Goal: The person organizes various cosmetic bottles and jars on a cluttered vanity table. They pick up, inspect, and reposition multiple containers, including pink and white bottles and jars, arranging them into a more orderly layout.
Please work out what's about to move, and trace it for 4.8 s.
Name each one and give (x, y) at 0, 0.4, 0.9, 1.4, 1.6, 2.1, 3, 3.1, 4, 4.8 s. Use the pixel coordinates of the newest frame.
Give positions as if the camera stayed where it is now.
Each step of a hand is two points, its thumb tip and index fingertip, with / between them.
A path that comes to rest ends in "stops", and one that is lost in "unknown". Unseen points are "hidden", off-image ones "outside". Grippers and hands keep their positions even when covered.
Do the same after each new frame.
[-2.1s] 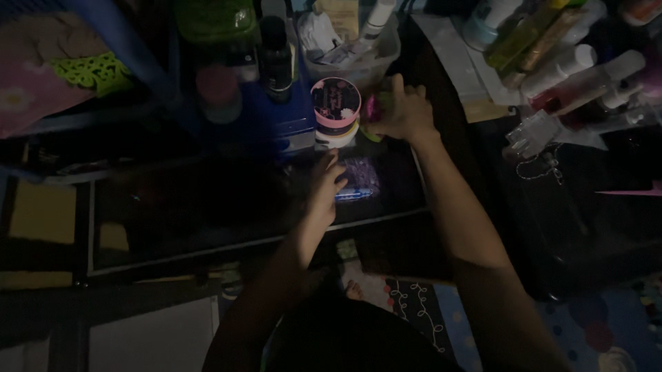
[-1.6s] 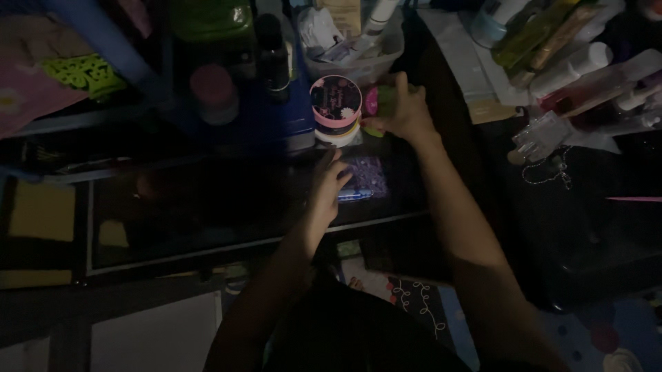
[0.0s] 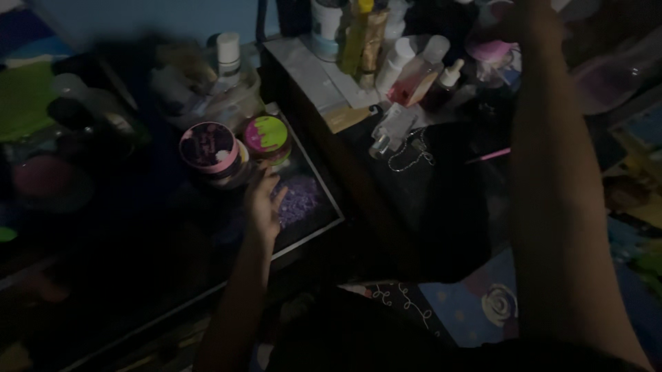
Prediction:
pink jar with white-rimmed lid: (490, 39) (505, 31) (416, 47) (270, 74) (248, 108) (250, 121) (267, 109) (268, 111) (260, 116) (259, 115)
left hand: (271, 179)/(266, 163) (263, 179)/(262, 167) (257, 184)/(254, 167) (243, 196)/(237, 180) (241, 199)/(236, 184) (236, 197)/(233, 182) (275, 125)/(242, 81) (272, 125)/(245, 75) (223, 133)/(219, 108) (222, 145)/(207, 119)
right hand: (484, 36)/outside (503, 0)/outside unknown

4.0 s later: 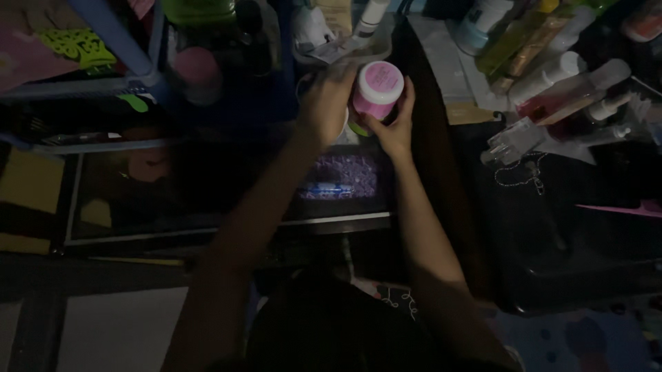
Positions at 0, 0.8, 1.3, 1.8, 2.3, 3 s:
left hand: (348, 92)/(356, 67) (338, 103)/(338, 73) (350, 152)/(351, 114) (371, 146)/(371, 118) (413, 148)/(416, 126) (437, 133)/(438, 111)
right hand: (364, 117)/(406, 77) (360, 115)/(407, 77) (370, 137)/(414, 98) (452, 81)/(469, 47) outside outside

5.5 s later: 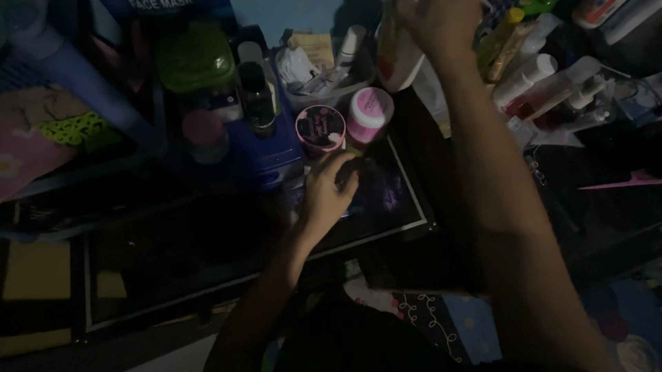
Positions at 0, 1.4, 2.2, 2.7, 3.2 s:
large white pump lotion bottle: (399, 50) (388, 49) (386, 49) stops
left hand: (356, 172)/(352, 154) (355, 182)/(350, 165) (362, 189)/(359, 170) (413, 151)/(409, 126) (478, 121)/(473, 105)
right hand: (398, 1)/outside (383, 35)/(399, 39) (382, 41)/(408, 36) unknown

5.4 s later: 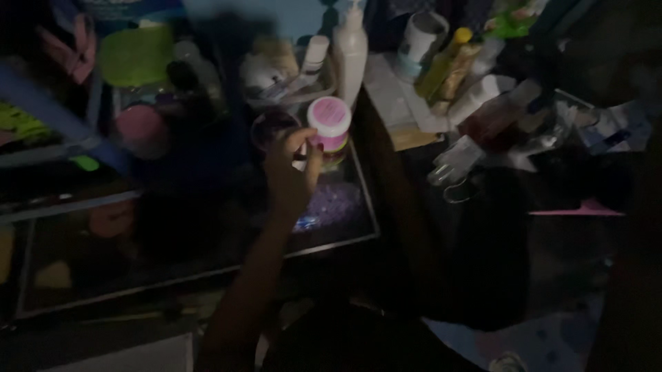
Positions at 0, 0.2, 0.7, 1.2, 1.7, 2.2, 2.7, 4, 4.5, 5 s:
small white pump bottle with orange label: hidden (401, 42) (296, 173) (299, 188) (285, 182) (277, 162) (361, 144) (346, 134) stops
white powder bottle with pink cap: hidden hidden (320, 185) (313, 192) (307, 199) stops
left hand: (318, 148)/(312, 132) (270, 148)/(262, 129) (285, 200)/(269, 167) (303, 203)/(287, 167) (290, 199)/(271, 160) (289, 178)/(262, 141) (360, 157)/(358, 127) (299, 139)/(303, 118) stops
right hand: (469, 27)/(490, 11) (374, 67)/(394, 53) (287, 171)/(298, 145) (284, 199)/(294, 177) (326, 173)/(330, 158) (334, 196)/(334, 179) (344, 166)/(372, 148) (348, 148)/(358, 151) stops

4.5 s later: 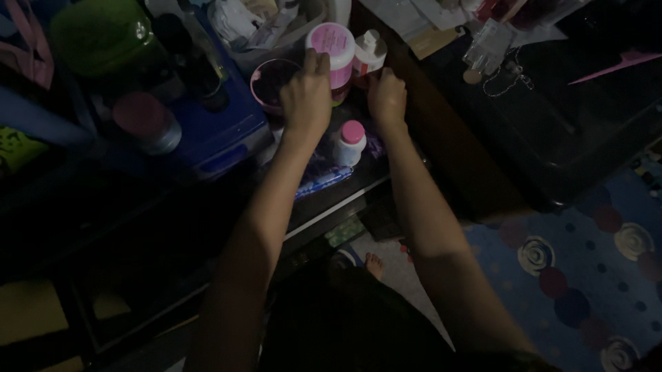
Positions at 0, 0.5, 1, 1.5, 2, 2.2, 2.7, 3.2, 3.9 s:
small white pump bottle with orange label: (367, 58) (368, 59) (367, 47) (364, 47) (365, 49) (365, 58) (365, 58) (385, 56) (373, 59)
left hand: (319, 78)/(320, 58) (320, 77)/(320, 58) (322, 76)/(324, 55) (323, 78)/(324, 51) (326, 87)/(324, 65) (353, 138)/(336, 112) (362, 147)/(355, 109) (373, 36)/(374, 23) (365, 28)/(364, 34)
right hand: (371, 75)/(380, 79) (369, 74)/(378, 77) (370, 63)/(372, 66) (375, 54)/(371, 52) (381, 75)/(384, 52) (388, 115)/(384, 104) (384, 128)/(380, 118) (377, 117)/(388, 74) (371, 112)/(380, 74)

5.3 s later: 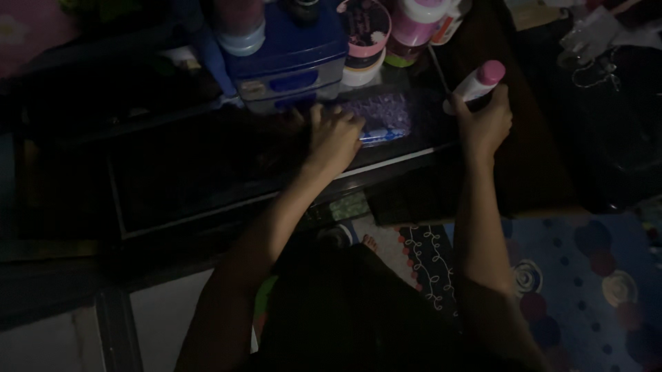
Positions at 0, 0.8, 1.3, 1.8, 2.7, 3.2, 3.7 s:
white powder bottle with pink cap: (475, 86) (488, 80) (497, 68) stops
slim shiny blue tube: (379, 135) (356, 112) (366, 106) hidden hidden hidden hidden
left hand: (356, 142)/(360, 127) (333, 119)/(336, 114) (368, 110)/(368, 94) (365, 98)/(357, 67) (374, 84)/(365, 45) (377, 92)/(365, 55) (390, 88)/(392, 72)
right hand: (453, 98)/(487, 90) (455, 109)/(482, 117) (378, 102)/(380, 77) (379, 91)/(379, 67) outside outside outside

